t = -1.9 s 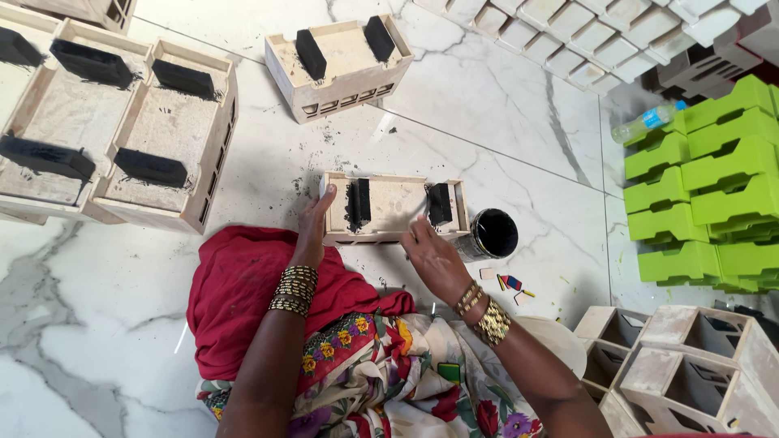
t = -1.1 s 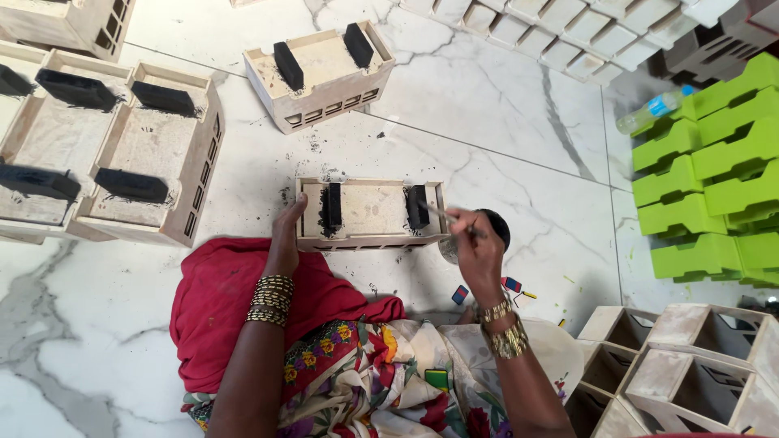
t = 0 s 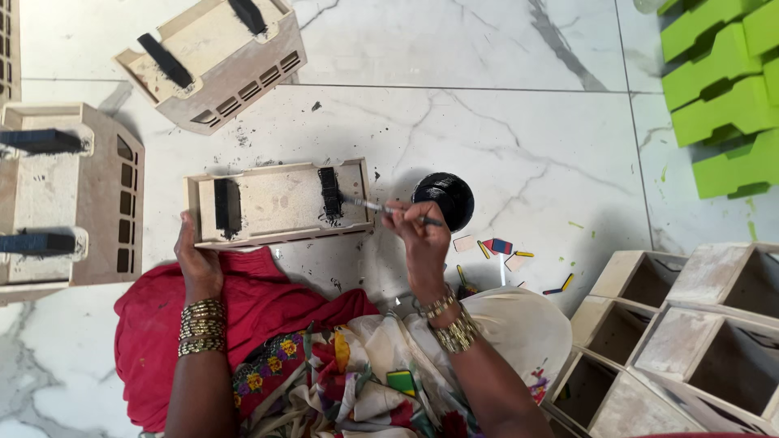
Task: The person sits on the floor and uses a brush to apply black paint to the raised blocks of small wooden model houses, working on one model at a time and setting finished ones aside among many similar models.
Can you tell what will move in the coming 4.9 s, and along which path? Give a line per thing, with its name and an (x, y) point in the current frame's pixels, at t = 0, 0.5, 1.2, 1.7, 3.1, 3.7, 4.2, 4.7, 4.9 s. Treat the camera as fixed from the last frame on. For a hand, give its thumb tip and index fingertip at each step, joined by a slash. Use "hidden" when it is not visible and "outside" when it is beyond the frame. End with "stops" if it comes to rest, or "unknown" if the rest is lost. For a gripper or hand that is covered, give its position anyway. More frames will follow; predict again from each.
paintbrush: (389, 211) (384, 195) (402, 190) (383, 195) (387, 213) (397, 224) (361, 251) (367, 245) (357, 230)
left hand: (181, 217)/(199, 204) (179, 217)/(194, 205) (180, 218)/(194, 207) (181, 219)/(196, 206) (181, 218)/(195, 206) (195, 219)/(205, 202) (197, 213)/(208, 203) (201, 209)/(212, 200) (188, 226)/(192, 199)
right hand: (399, 213)/(408, 215) (392, 199)/(397, 198) (413, 196)/(419, 197) (391, 214)/(391, 217) (395, 213)/(400, 215) (413, 225)/(420, 223) (372, 261)/(371, 263) (378, 255)/(377, 259) (370, 240)/(367, 243)

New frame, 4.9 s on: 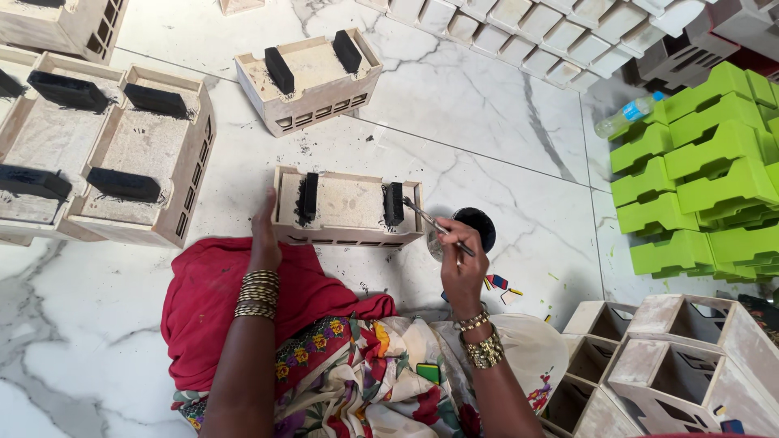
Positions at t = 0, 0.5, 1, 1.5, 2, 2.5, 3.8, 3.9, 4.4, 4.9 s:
wooden model with black painted blocks: (348, 207) (351, 210) (356, 217) (359, 218) (360, 218) (359, 217) (350, 207) stops
paintbrush: (438, 226) (452, 223) (459, 233) (448, 241) (435, 244) (457, 251) (432, 235) (431, 252) (384, 217) (387, 224)
left hand: (269, 203)/(267, 183) (294, 199)/(295, 192) (301, 224)/(292, 178) (298, 228)/(293, 179) (299, 228)/(294, 177) (297, 226)/(292, 178) (292, 207)/(294, 190) (292, 206)/(294, 192) (296, 205)/(291, 185) (295, 209)/(296, 195)
right hand: (445, 237)/(446, 237) (458, 234)/(459, 233) (466, 238)/(467, 239) (454, 246)/(453, 247) (447, 259)/(445, 256) (466, 254)/(468, 258) (438, 246)/(437, 247) (437, 261)/(436, 261) (376, 263)/(371, 259) (383, 280)/(370, 273)

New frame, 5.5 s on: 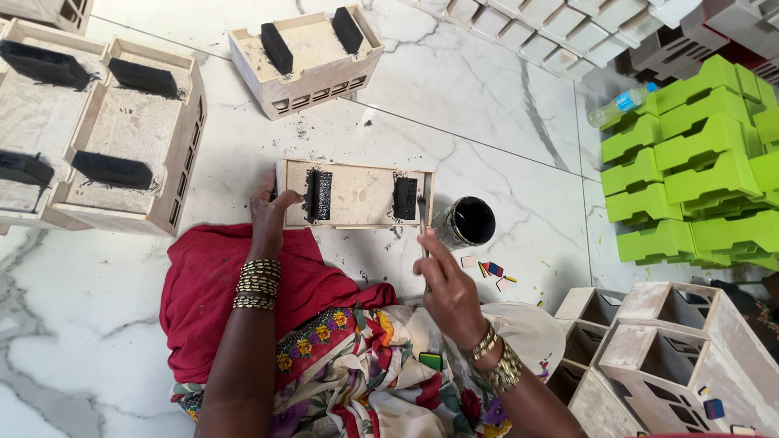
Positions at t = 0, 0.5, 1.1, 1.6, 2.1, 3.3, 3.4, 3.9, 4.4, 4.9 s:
wooden model with black painted blocks: (357, 195) (353, 195) (352, 196) (351, 194) (350, 191) (350, 191) (348, 191) (349, 193) (324, 117) (335, 97)
paintbrush: (422, 231) (434, 243) (443, 205) (457, 221) (412, 201) (374, 191) (378, 211) (462, 226) (469, 218) (458, 219)
wooden model with black painted blocks: (306, 61) (306, 61) (306, 61) (306, 61) (306, 61) (306, 61) (306, 61) (306, 61) (306, 61) (308, 42)
left hand: (294, 197)/(298, 187) (293, 199)/(297, 180) (290, 199)/(295, 182) (288, 193)/(298, 197) (291, 191)/(296, 188) (286, 192)/(293, 190) (282, 190)/(292, 189) (282, 219)/(292, 193) (279, 138)/(273, 128) (313, 129)/(272, 130)
right hand: (439, 270)/(425, 271) (441, 264)/(438, 263) (447, 219)/(449, 222) (464, 234)/(465, 238) (423, 208)/(424, 212) (385, 200)/(392, 203) (387, 218)/(397, 222) (468, 234)/(476, 241) (479, 234)/(486, 242) (469, 232)/(475, 240)

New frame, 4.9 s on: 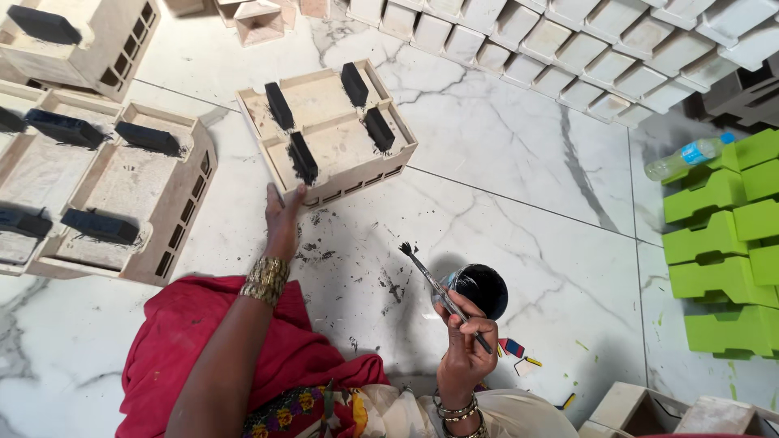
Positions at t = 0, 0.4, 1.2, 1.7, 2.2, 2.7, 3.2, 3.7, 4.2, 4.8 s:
wooden model with black painted blocks: (341, 151) (348, 136) stops
paintbrush: (446, 298) (447, 286) (477, 321) (474, 338) (481, 351) (531, 336) (533, 308) (541, 312) (541, 288) (502, 275)
wooden model with unpainted blocks: hidden hidden hidden hidden outside (326, 236) (318, 235) (331, 240) (405, 308) (460, 310)
wooden model with black painted blocks: (312, 100) (317, 84) stops
left hand: (304, 186)/(273, 184) (317, 165)/(280, 170) outside unknown
right hand: (457, 316)/(464, 326) (458, 308)/(467, 317) (483, 322)/(492, 325) (483, 342)/(490, 348) (490, 351)/(498, 357) (548, 357)/(553, 365) (548, 329)/(554, 336) (557, 337)/(561, 342) (556, 312)/(563, 316) (524, 305)/(529, 309)

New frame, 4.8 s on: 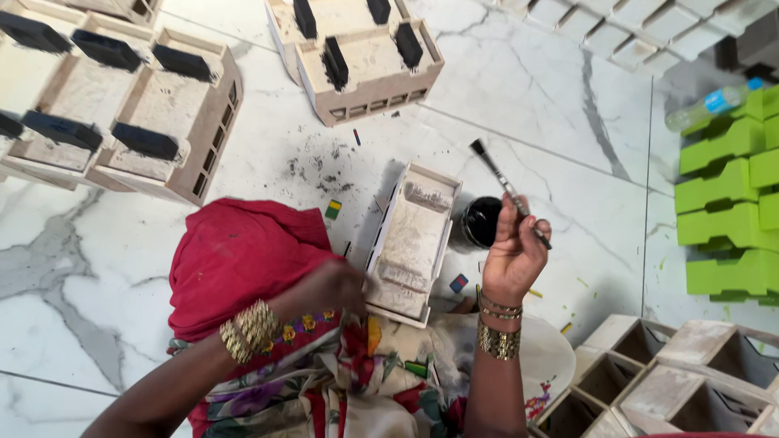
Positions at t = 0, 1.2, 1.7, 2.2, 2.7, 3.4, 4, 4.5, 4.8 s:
paintbrush: (510, 193) (529, 208) (549, 211) (626, 247) (579, 229) (560, 220) (627, 253) (595, 237) (568, 225)
wooden model with unpainted blocks: (411, 243) (411, 243) (411, 243) (411, 243) (411, 243) (411, 243) (475, 234) (404, 186) (390, 182)
small green and yellow tile: (332, 211) (333, 211) (399, 226) (471, 242) (549, 259) stops
small dark stick: (357, 137) (357, 137) (357, 137) (357, 137) (357, 137) (356, 156) hidden hidden hidden
left hand: (362, 295)/(368, 292) (337, 214)/(334, 200) (358, 197)/(351, 194) (510, 254)/(514, 238) (384, 210)/(384, 194) (360, 153)/(353, 152) (476, 279)/(488, 260) (359, 213)/(378, 208) (372, 222)/(357, 165)
right hand: (529, 221)/(534, 225) (546, 234)/(550, 238) (566, 238)/(571, 244) (630, 279)/(639, 287) (589, 257)/(597, 263) (576, 249)/(582, 253) (633, 285)/(637, 291) (607, 267)/(611, 271) (585, 255)/(589, 260)

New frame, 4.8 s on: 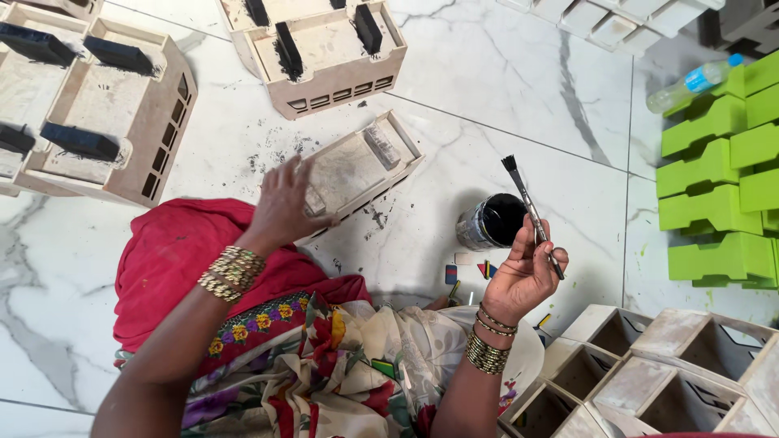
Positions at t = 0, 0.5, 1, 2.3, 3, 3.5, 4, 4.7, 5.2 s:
paintbrush: (533, 217) (536, 219) (504, 215) (568, 194) (545, 204) (513, 193) (554, 221) (496, 218) (505, 223)
wooden model with unpainted blocks: (347, 176) (344, 191) (346, 182) (344, 181) (338, 191) (337, 191) (341, 198) stops
can of black paint: (492, 223) (492, 223) (492, 223) (492, 223) (494, 223) (481, 219) (474, 217) stops
left hand: (331, 219)/(311, 160) (299, 217)/(325, 167) (262, 172)/(249, 154) (253, 161)/(256, 151) (265, 176)/(275, 170) (271, 178)/(275, 172) (258, 181)/(275, 174) (271, 177)/(278, 166) (273, 177)/(276, 166)
right hand: (550, 247)/(555, 253) (552, 248)/(557, 251) (518, 234)/(527, 238) (586, 207)/(590, 214) (559, 218)/(567, 222) (532, 202)/(536, 206) (565, 232)/(577, 235) (498, 219)/(497, 218) (511, 225)/(516, 225)

